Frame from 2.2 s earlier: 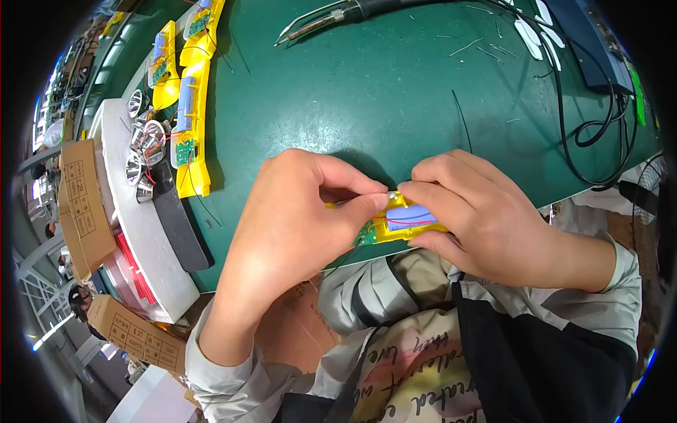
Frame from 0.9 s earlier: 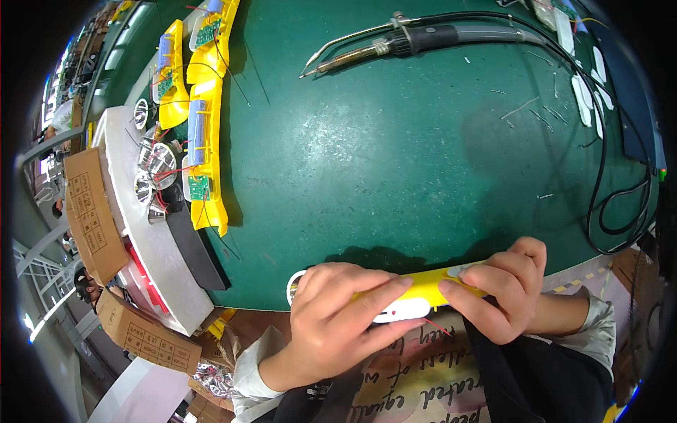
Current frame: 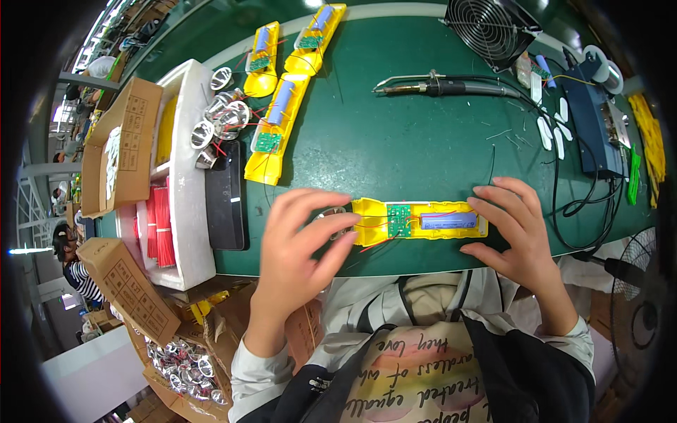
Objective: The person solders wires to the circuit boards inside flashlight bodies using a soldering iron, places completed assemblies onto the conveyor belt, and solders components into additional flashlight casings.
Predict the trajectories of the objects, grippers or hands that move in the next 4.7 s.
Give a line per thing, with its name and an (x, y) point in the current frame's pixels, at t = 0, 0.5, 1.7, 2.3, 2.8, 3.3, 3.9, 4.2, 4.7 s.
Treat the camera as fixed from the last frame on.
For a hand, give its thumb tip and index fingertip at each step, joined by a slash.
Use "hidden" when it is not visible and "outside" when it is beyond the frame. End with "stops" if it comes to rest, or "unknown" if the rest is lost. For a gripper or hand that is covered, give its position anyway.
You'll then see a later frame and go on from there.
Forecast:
yellow flashlight casing with battery and circuit board: (417, 220) (416, 219) (342, 151) outside outside stops
soldering iron: (444, 88) (444, 88) (444, 88) (444, 88) (456, 84) (456, 86) (524, 65) (523, 90) (560, 79)
yellow flashlight casing with battery and circuit board: (275, 127) (275, 127) (275, 127) (275, 127) (275, 127) (275, 127) (275, 127) (287, 121) (391, 151)
left hand: (346, 232)/(352, 218) (367, 227)/(369, 220) (310, 194)/(294, 145) outside/(266, 6) (472, 111)/(471, 97) (472, 99)/(474, 92) (355, 125)/(327, 119) (297, 157)/(282, 158) (374, 190)/(352, 179)
right hand: (475, 246)/(477, 202) (460, 238)/(460, 207) (483, 226)/(507, 168) (512, 220)/(526, 198) (515, 194)/(515, 183) (528, 126)/(505, 121) (563, 62)/(514, 56) (523, 84)/(525, 77) (581, 89)/(571, 80)

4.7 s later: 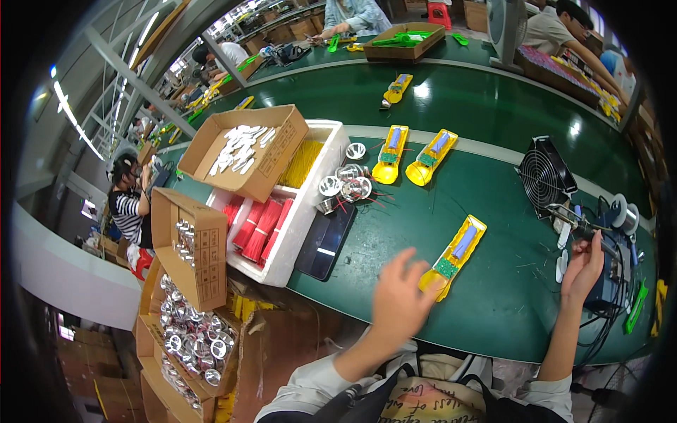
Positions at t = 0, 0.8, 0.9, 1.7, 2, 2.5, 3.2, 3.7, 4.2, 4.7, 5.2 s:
soldering iron: (580, 229) (572, 240) (567, 237) (560, 245) (560, 258) (509, 284) (496, 281) stops
silver reflector cup with wires: (328, 206) (381, 261) (387, 268) hidden hidden (400, 287) hidden hidden hidden hidden hidden
left hand: (433, 278)/(423, 266) (374, 272)/(377, 269) (393, 283)/(393, 279) (411, 288)/(410, 287) (423, 291)/(421, 285) (429, 294)/(427, 288) stops
right hand: (598, 236)/(593, 229) (580, 235)/(577, 233) (575, 234)/(572, 232) (572, 245)/(576, 244) (576, 256)/(581, 252) (524, 292)/(535, 284) (511, 291)/(523, 285) (509, 291)/(520, 283) (509, 294)/(520, 285) (503, 296)/(517, 285) (503, 298)/(518, 287)

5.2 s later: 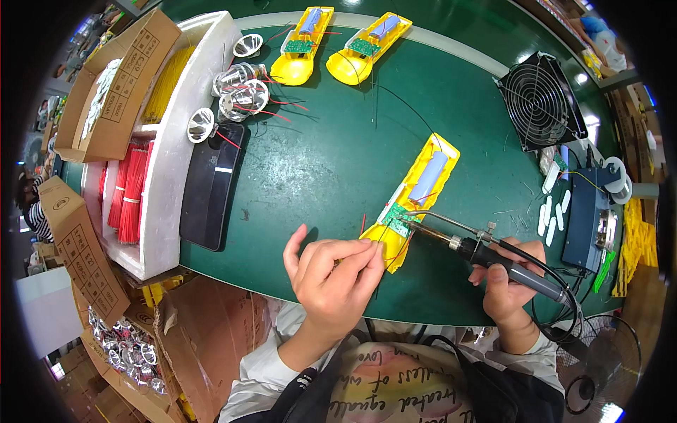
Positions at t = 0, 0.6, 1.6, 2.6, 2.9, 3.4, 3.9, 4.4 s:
soldering iron: (481, 253) (534, 245) (541, 253) (487, 242) (485, 242) (484, 244) (491, 246) (496, 250)
left hand: (374, 249)/(370, 251) (371, 248)/(370, 247) (375, 244)/(372, 244) (377, 247)/(374, 244) (379, 245)/(374, 241) (376, 243)/(375, 241) (376, 243)/(373, 240) (368, 236)/(366, 231)
right hand: (486, 269)/(504, 252) (554, 249)/(557, 241) (558, 255)/(558, 250) (503, 245)/(514, 236) (501, 251)/(514, 235) (500, 251)/(513, 239) (505, 254)/(516, 239) (513, 267)/(522, 246)

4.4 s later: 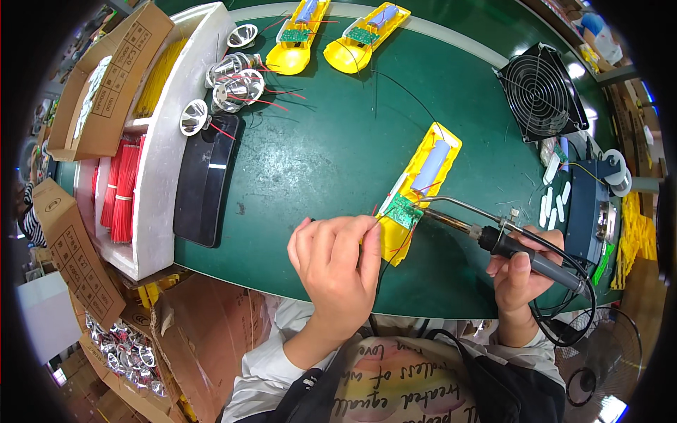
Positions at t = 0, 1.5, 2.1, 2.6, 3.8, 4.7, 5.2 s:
soldering iron: (500, 242) (485, 240) (494, 245) (499, 247) (517, 251) stops
left hand: (369, 229)/(367, 223) (384, 238)/(380, 233) (379, 232)/(377, 231) (381, 224)/(378, 217) (333, 262)/(335, 240) (328, 261)/(327, 247) (335, 254)/(336, 250)
right hand: (518, 259)/(526, 237) (499, 250)/(512, 235) (511, 260)/(521, 239) (515, 262)/(525, 243) (533, 260)/(538, 246) (530, 253)/(533, 242) (537, 253)/(538, 240)

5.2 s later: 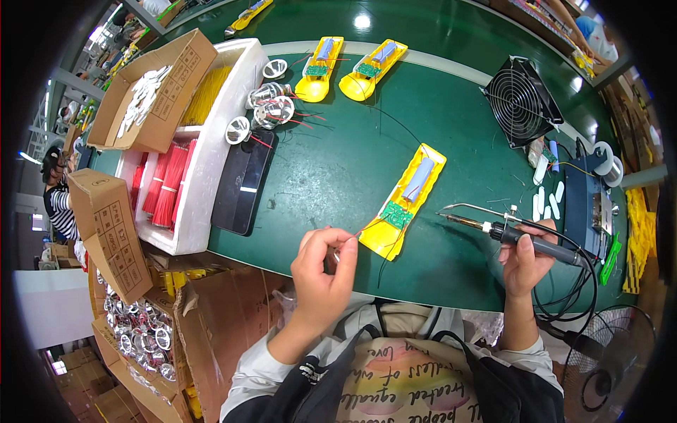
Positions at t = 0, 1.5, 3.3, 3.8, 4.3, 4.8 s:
soldering iron: (508, 235) (479, 244) (487, 241) (473, 240) (473, 242) (501, 238)
left hand: (348, 244)/(349, 241) (386, 249)/(383, 245) (386, 246)/(382, 245) unknown
right hand: (524, 236)/(527, 228) (492, 246)/(501, 234) (503, 244)/(511, 230) (488, 245)/(499, 233) (488, 250)/(499, 234) (520, 244)/(526, 230)

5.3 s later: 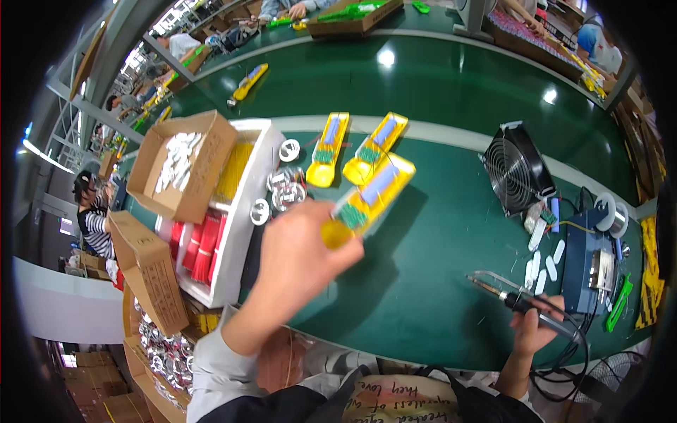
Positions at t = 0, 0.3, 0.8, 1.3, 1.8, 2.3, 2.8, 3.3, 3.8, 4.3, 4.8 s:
soldering iron: (518, 302) (511, 302) (517, 296) (526, 287) (536, 280) (526, 280) (502, 286) (450, 315) (423, 320) stops
yellow flashlight casing with battery and circuit board: (367, 201) (364, 75) (366, 74) (366, 74) (366, 74) (366, 74) (366, 74) (366, 74) (366, 74) (366, 74) hidden
yellow flashlight casing with battery and circuit board: (376, 147) (376, 147) (376, 147) (383, 175) (369, 272) stops
silver reflector cup with wires: (260, 213) (260, 213) (260, 213) (260, 213) (260, 213) (273, 246) (299, 279) (331, 315) stops
left hand: (354, 237)/(333, 218) (364, 86)/(344, 86) (369, 108)/(355, 119) (383, 197)/(372, 188) (270, 274)/(268, 260) (278, 261)/(278, 255) (347, 307)/(345, 303) (353, 301)/(347, 301) stops
right hand: (530, 313)/(536, 300) (513, 311)/(521, 301) (524, 301)/(530, 296) (530, 287)/(536, 282) (541, 281)/(544, 278) (533, 280)/(538, 278) (510, 284)/(518, 283) (459, 319)/(474, 309) (416, 337)/(422, 328) stops

